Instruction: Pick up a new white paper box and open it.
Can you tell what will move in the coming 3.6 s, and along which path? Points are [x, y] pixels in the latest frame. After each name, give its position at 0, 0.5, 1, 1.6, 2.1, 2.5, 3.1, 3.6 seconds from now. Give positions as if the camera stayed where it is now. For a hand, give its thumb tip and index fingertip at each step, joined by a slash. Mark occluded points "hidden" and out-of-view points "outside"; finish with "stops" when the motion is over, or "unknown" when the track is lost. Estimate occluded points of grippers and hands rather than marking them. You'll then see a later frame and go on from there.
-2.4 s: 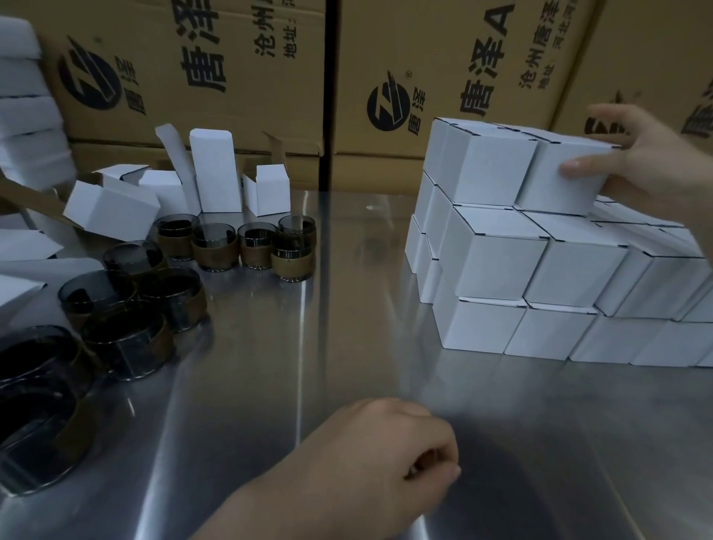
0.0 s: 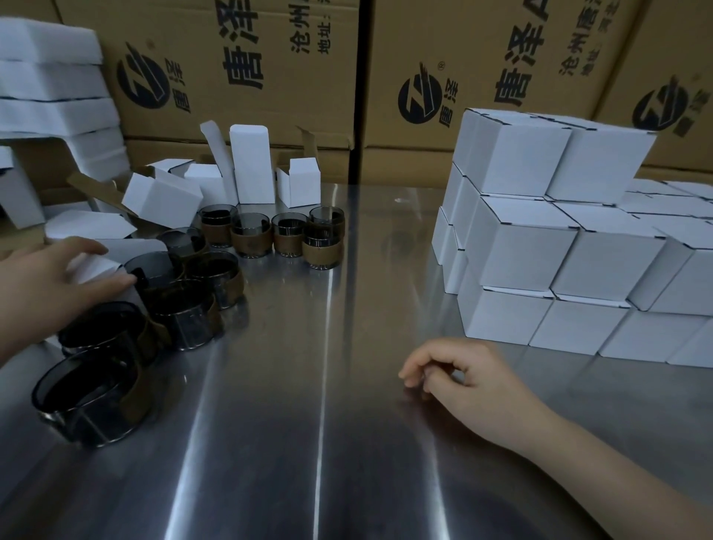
white paper box with tuck lid: [95, 284] [125, 276] [197, 260] [199, 214] [402, 278] [416, 302] [401, 316] [392, 318]
left hand: [119, 297]/[109, 289] [143, 269]/[110, 240] [232, 245]/[192, 228] [223, 183]/[181, 152] [432, 317]/[443, 281] [460, 352]/[475, 288] [423, 312]/[393, 250] [428, 327]/[386, 266]
right hand: [431, 372]/[405, 384] [431, 371]/[405, 384] [430, 370]/[407, 383] [430, 370]/[408, 382] [455, 303]/[432, 282] [443, 292]/[408, 274] [427, 315]/[417, 283] [428, 326]/[415, 265]

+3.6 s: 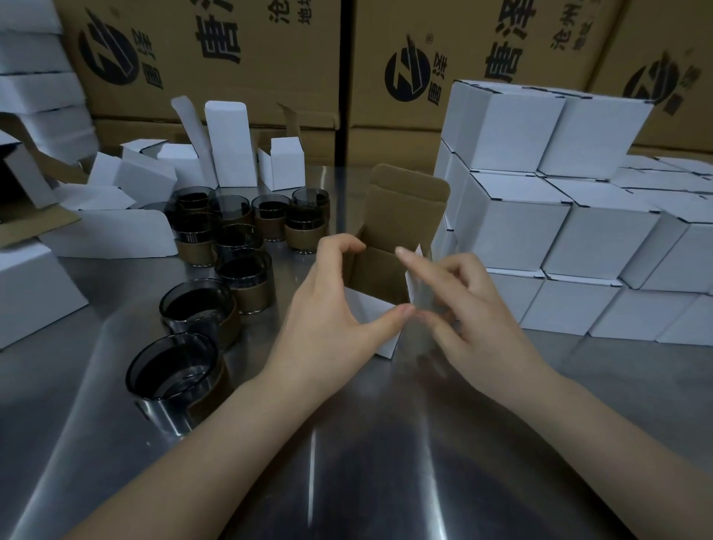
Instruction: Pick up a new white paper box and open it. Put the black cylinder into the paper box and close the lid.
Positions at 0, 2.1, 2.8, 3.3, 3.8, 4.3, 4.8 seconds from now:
white paper box with tuck lid: [377, 301] [395, 309] [395, 309] [390, 303] [391, 308] [390, 313] [387, 314]
black glass cylinder with brown band: [176, 382] hidden [361, 251] [396, 234] [402, 263] [397, 257] [389, 253]
left hand: [415, 309]/[369, 245] [414, 336]/[360, 233] [424, 330]/[358, 223] [416, 321]/[347, 203] [408, 322]/[375, 222] [398, 291]/[378, 242] [386, 274]/[369, 249]

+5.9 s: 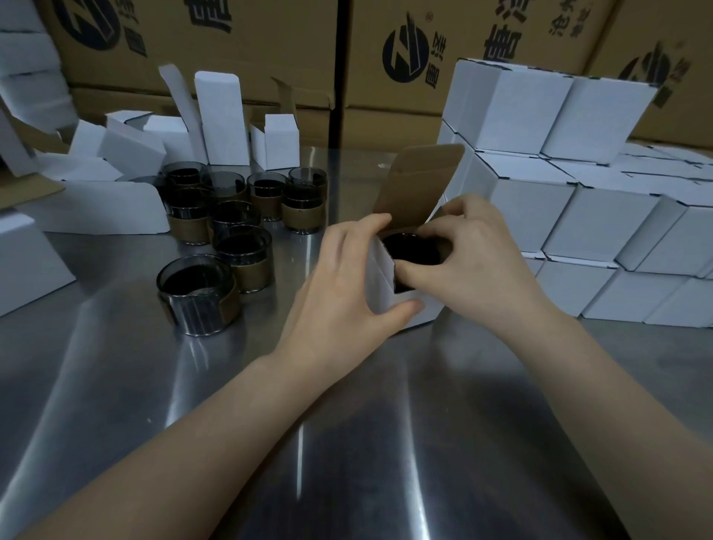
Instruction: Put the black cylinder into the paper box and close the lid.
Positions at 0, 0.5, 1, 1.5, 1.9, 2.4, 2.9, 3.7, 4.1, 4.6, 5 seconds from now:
white paper box with tuck lid: [403, 283] [403, 285] [393, 280] [384, 282] [382, 283] [374, 282] stops
black glass cylinder with brown band: [412, 256] [412, 262] [389, 257] [389, 257] [389, 257] hidden hidden hidden hidden hidden hidden
left hand: [417, 305]/[389, 215] [422, 306]/[390, 216] [397, 261]/[371, 200] [367, 256]/[344, 218] [365, 264]/[365, 209] [349, 250]/[363, 241] [383, 282]/[368, 252] [378, 290]/[375, 236] [379, 269]/[374, 237] [377, 261]/[375, 236] [368, 249]/[377, 243]
right hand: [393, 258]/[402, 242] [397, 267]/[396, 253] [438, 218]/[424, 199] [398, 250]/[403, 204] [394, 253]/[399, 208] [403, 232]/[396, 244] [389, 256]/[374, 238] [383, 286]/[375, 240] [386, 267]/[374, 242] stops

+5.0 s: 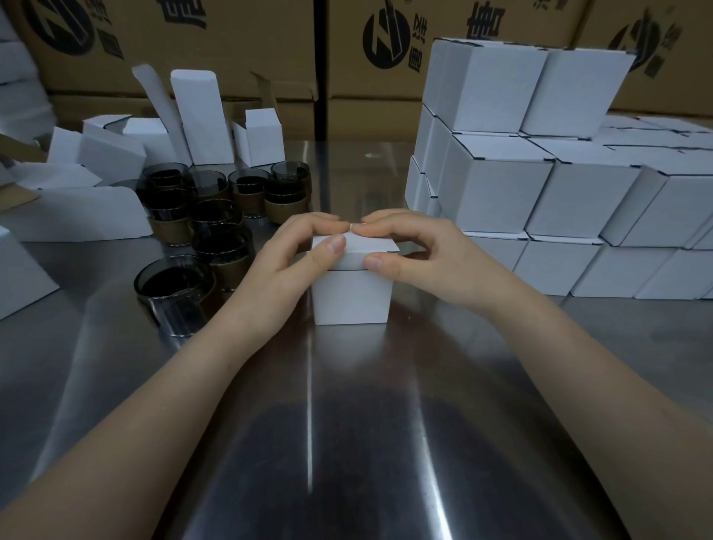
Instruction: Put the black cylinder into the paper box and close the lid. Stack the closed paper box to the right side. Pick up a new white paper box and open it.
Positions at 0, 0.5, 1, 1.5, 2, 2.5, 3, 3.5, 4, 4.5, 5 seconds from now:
white paper box with tuck lid: [352, 276] [352, 276] [353, 274] [352, 273] [363, 264] hidden hidden hidden hidden [629, 62] [629, 62]
left hand: [342, 239]/[354, 233] [341, 252]/[353, 235] [344, 262]/[357, 217] [358, 273]/[326, 205] [375, 300]/[330, 192] unknown
right hand: [366, 257]/[354, 235] [368, 248]/[352, 241] [362, 256]/[350, 233] [364, 251]/[350, 232] [358, 283]/[363, 212] unknown

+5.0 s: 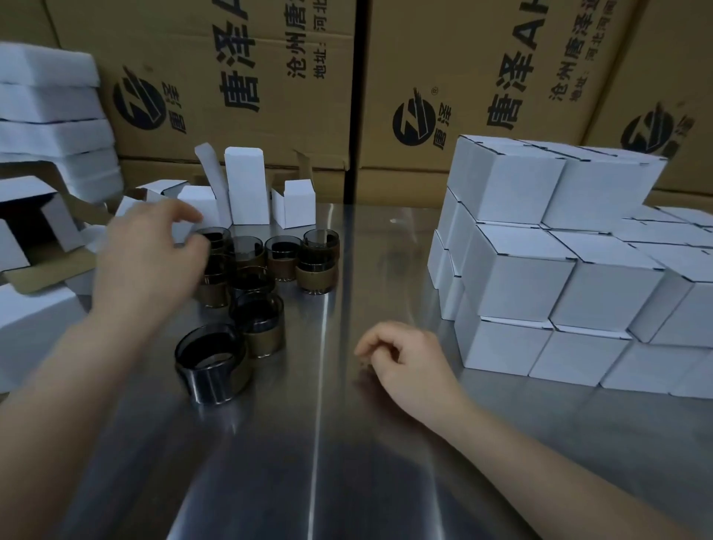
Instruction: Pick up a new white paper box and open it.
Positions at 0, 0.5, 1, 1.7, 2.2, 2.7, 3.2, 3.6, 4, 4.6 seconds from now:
white paper box with tuck lid: [91, 251] [120, 259] [124, 262] [120, 261] [135, 245] [325, 271] [364, 313] [369, 316] [359, 328] [363, 350]
left hand: [194, 230]/[194, 214] [162, 281]/[143, 252] [143, 273]/[137, 269] [124, 230]/[114, 241] [112, 204]/[113, 213] [267, 205]/[261, 204] [289, 269]/[292, 256] [332, 289]/[310, 252] [377, 319]/[340, 263] [372, 328]/[350, 284]
right hand: [385, 352]/[360, 358] [375, 360]/[352, 370] [375, 362]/[351, 371] [375, 361]/[350, 373] [374, 361]/[349, 372] [386, 324]/[372, 307] [408, 288]/[366, 289] [370, 336]/[396, 260] [362, 340]/[378, 292] [396, 303]/[385, 278]

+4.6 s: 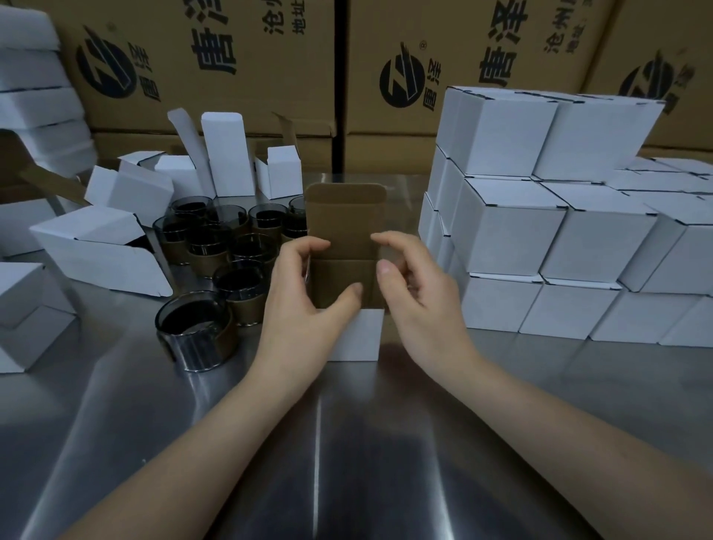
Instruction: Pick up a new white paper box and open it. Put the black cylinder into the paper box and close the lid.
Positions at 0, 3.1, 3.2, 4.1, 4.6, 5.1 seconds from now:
white paper box with tuck lid: [346, 306] hidden [376, 304] stops
black glass cylinder with brown band: [196, 331] [259, 261] [297, 242] [374, 268] [369, 282] [378, 290]
right hand: [382, 260]/[369, 236] [258, 249]/[256, 218] [306, 224]/[297, 193] [359, 271]/[383, 227] [350, 290]/[383, 263] [349, 300]/[377, 276]

